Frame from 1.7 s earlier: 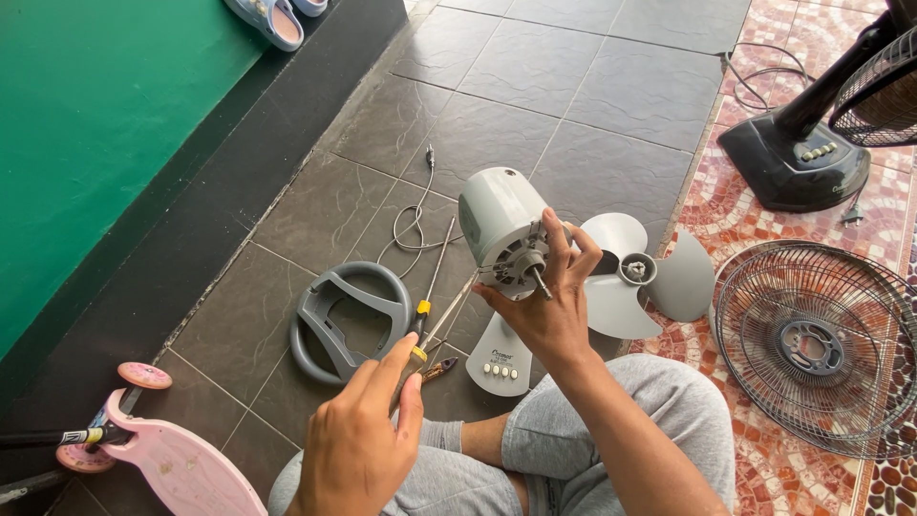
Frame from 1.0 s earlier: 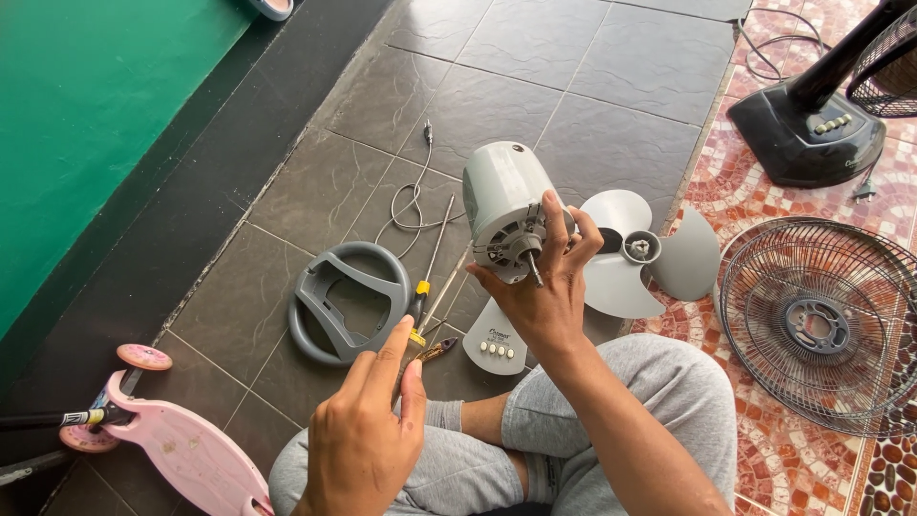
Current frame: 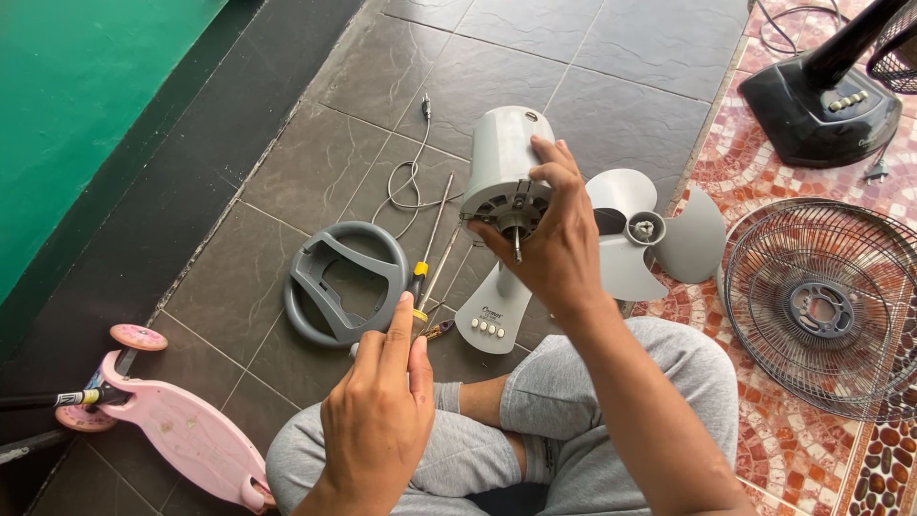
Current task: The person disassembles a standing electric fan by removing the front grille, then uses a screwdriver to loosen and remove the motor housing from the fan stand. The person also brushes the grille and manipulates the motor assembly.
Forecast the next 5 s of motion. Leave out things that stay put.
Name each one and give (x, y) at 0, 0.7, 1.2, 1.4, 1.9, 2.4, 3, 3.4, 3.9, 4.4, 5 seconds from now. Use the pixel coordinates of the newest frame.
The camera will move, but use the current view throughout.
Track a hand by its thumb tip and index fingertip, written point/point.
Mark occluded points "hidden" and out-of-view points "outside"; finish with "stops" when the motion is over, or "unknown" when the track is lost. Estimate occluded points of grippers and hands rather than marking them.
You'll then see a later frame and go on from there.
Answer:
grey fan body with motor housing and stand: (506, 183) (496, 180) (493, 179) (491, 181) (492, 177) (491, 177) (485, 171) (481, 169) stops
large screwdriver with dark grey and yellow handle: (418, 315) (421, 309) (425, 300) (427, 287) (426, 290) (427, 302) (425, 300) (422, 293) (405, 282) (417, 287) (419, 283)
left hand: (423, 347)/(404, 295) (429, 339)/(404, 292) (435, 329)/(408, 281) (431, 313)/(411, 267) (437, 325)/(410, 273) (433, 333)/(407, 284) (437, 332)/(408, 282) (433, 323)/(405, 273) (406, 303)/(395, 265) (428, 319)/(400, 271) (432, 312)/(405, 268)
right hand: (475, 228)/(536, 170) (474, 226)/(501, 157) (472, 220)/(496, 154) (473, 221)/(494, 157) (477, 222)/(497, 154) (475, 219)/(494, 153) (472, 217)/(491, 150) (464, 211)/(484, 144) stops

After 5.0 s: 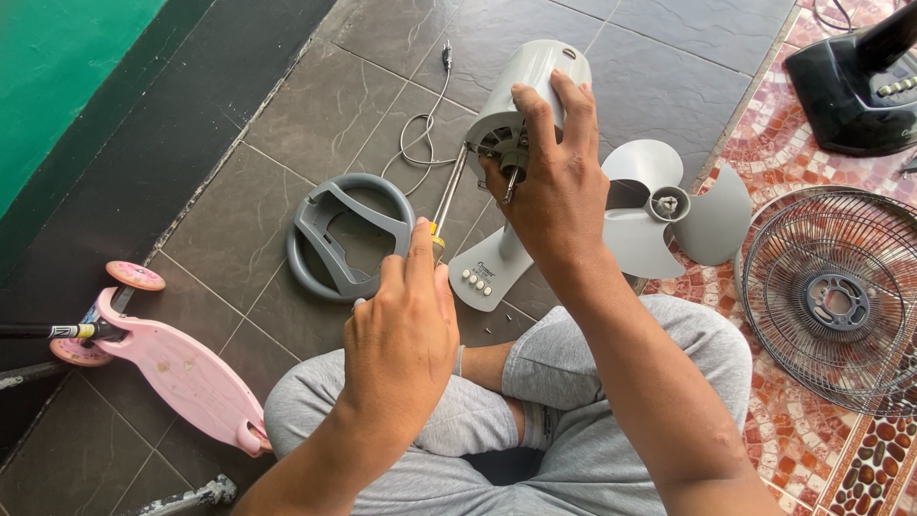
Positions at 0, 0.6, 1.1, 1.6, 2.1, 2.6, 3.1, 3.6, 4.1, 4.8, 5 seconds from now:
large screwdriver with dark grey and yellow handle: (436, 241) (419, 222) (447, 227) (392, 225) (390, 234) (381, 235) (378, 219) (410, 228) (425, 229) (449, 238) (461, 245)
left hand: (447, 272)/(421, 223) (421, 245)/(417, 204) (459, 260)/(434, 217) (408, 264)/(384, 211) (385, 256)/(385, 221) (379, 256)/(382, 219) (379, 236)/(390, 205) (414, 251)/(406, 208) (419, 257)/(418, 213) (462, 257)/(440, 202) (486, 267)/(462, 216)
right hand: (488, 164)/(519, 90) (490, 167)/(517, 95) (485, 174)/(521, 100) (501, 159)/(531, 81) (503, 178)/(521, 96) (501, 184)/(517, 101) (507, 186)/(519, 101) (504, 169)/(532, 86) (498, 160)/(532, 83) (484, 161)/(515, 85) (481, 158)/(516, 83)

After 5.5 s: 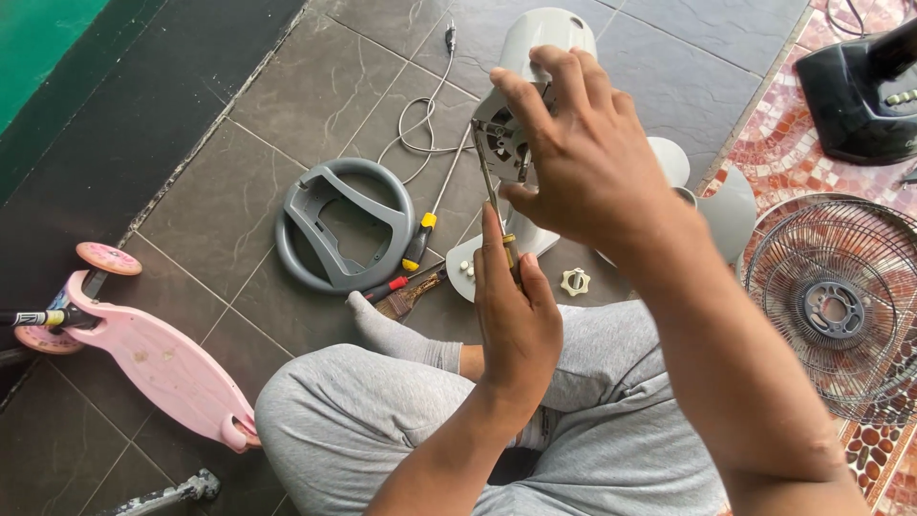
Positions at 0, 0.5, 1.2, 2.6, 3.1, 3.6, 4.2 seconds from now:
grey fan body with motor housing and stand: (524, 86) (512, 75) (510, 75) (505, 83) (507, 72) (507, 70) (500, 68)
large screwdriver with dark grey and yellow handle: (507, 239) (502, 241) (426, 211) (375, 214) (432, 213) (441, 249) (508, 231)
left hand: (527, 258)/(485, 205) (518, 262)/(478, 207) (452, 222)/(440, 186) (382, 214)/(400, 180) (441, 241)/(430, 188) (470, 220)/(472, 176) (522, 216)/(477, 181)
right hand: (504, 186)/(500, 67) (499, 136)/(477, 92) (500, 135)/(473, 102) (500, 135)/(476, 99) (477, 124)/(469, 87) (483, 131)/(465, 96) (468, 124)/(451, 109)

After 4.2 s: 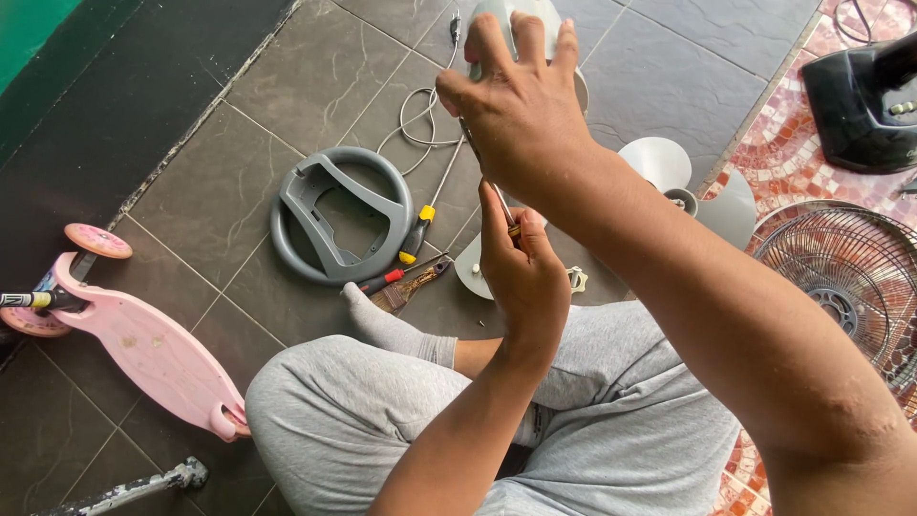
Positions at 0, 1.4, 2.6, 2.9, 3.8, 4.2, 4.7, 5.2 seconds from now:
grey fan body with motor housing and stand: (513, 60) (486, 65) (491, 75) (492, 81) (479, 80) (477, 82) (482, 71) (487, 70)
large screwdriver with dark grey and yellow handle: (513, 229) (425, 147) (449, 142) (427, 190) (474, 248) (467, 253) (466, 246) (464, 241)
left hand: (529, 215)/(483, 176) (467, 124)/(462, 121) (477, 140)/(472, 131) (443, 169)/(456, 142) (473, 227)/(510, 223) (465, 223)/(503, 217) (463, 216)/(502, 213) (467, 204)/(503, 221)
right hand: (477, 117)/(461, 100) (478, 136)/(465, 99) (482, 143)/(477, 86) (504, 157)/(483, 85) (503, 157)/(464, 89) (499, 140)/(463, 86) (489, 112)/(454, 79) (493, 108)/(464, 80)

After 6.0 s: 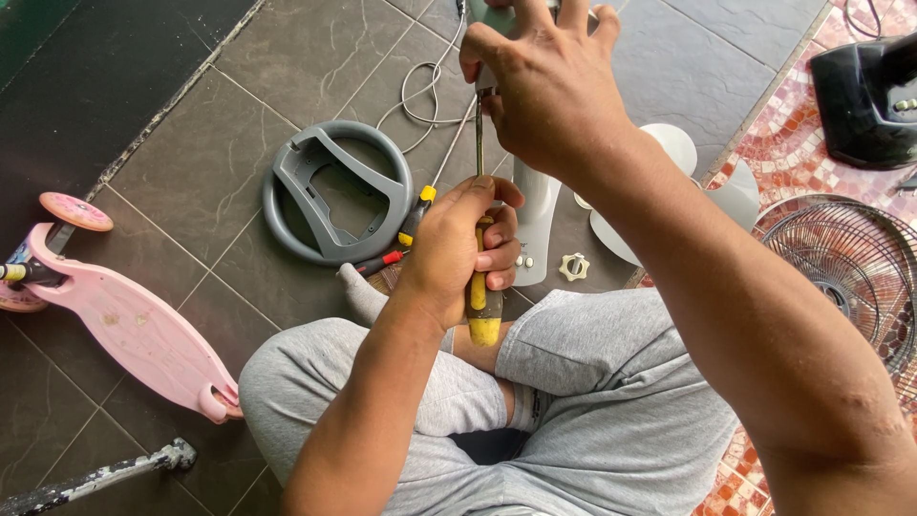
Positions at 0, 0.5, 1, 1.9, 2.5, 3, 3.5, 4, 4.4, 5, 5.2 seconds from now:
grey fan body with motor housing and stand: (509, 37) (505, 35) (495, 44) (455, 75) (514, 125) (538, 150) (524, 158) (530, 160) (530, 160) (544, 159) (546, 158)
large screwdriver with dark grey and yellow handle: (481, 224) (473, 268) (438, 179) (386, 89) (429, 130) (458, 162) (448, 284) (482, 354) (512, 363) (548, 334) (553, 338)
left hand: (486, 181)/(513, 200) (470, 213)/(499, 233) (459, 143)/(474, 135) (380, 25)/(398, 19) (460, 86)/(447, 46) (498, 123)/(485, 78) (453, 259)/(474, 247) (489, 331)/(512, 335) (504, 336)/(502, 329) (470, 186)/(515, 180) (474, 199)/(521, 193)
right hand: (489, 97)/(477, 70) (484, 83)/(469, 58) (494, 110)/(490, 88) (551, 147)/(550, 100) (490, 222)/(502, 186) (506, 234)/(508, 207) (512, 240)/(519, 200) (534, 280)/(533, 264) (542, 332)/(520, 336) (544, 297)/(523, 326) (548, 292)/(526, 322)

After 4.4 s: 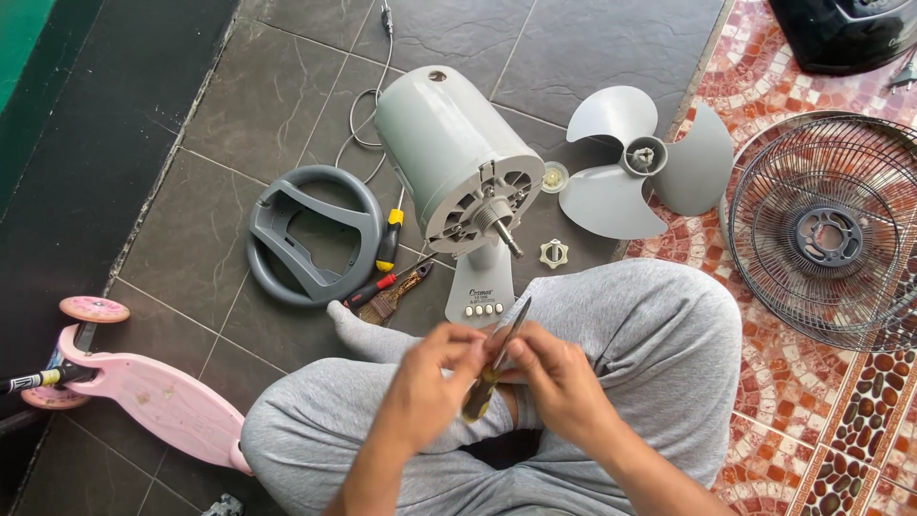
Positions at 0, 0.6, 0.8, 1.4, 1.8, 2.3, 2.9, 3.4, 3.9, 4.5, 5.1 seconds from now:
grey fan body with motor housing and stand: (463, 168) (476, 161) (475, 162) (478, 153) (531, 165) (563, 162) (588, 187) (578, 245) (564, 201) (530, 191) (536, 198)
large screwdriver with dark grey and yellow handle: (489, 374) (512, 342) (515, 346) (511, 341) (536, 342) (489, 328) (482, 321) (467, 342) (439, 340) (434, 335) (422, 329)
left hand: (477, 348)/(479, 340) (411, 206)/(461, 187) (415, 219)/(470, 199) (429, 227)/(477, 202) (465, 236)/(508, 203) (481, 214)/(519, 219) (511, 340)/(489, 267) (486, 349)/(492, 297) (452, 346)/(473, 293) (451, 346)/(455, 281) (432, 344)/(455, 289)
right hand: (509, 340)/(492, 345) (500, 304)/(487, 337) (501, 299)/(487, 333) (496, 284)/(486, 312) (515, 279)/(499, 300) (506, 270)/(498, 280) (513, 281)/(500, 270) (598, 321)/(634, 247) (562, 313)/(660, 124) (548, 277)/(516, 142) (556, 280)/(525, 156)

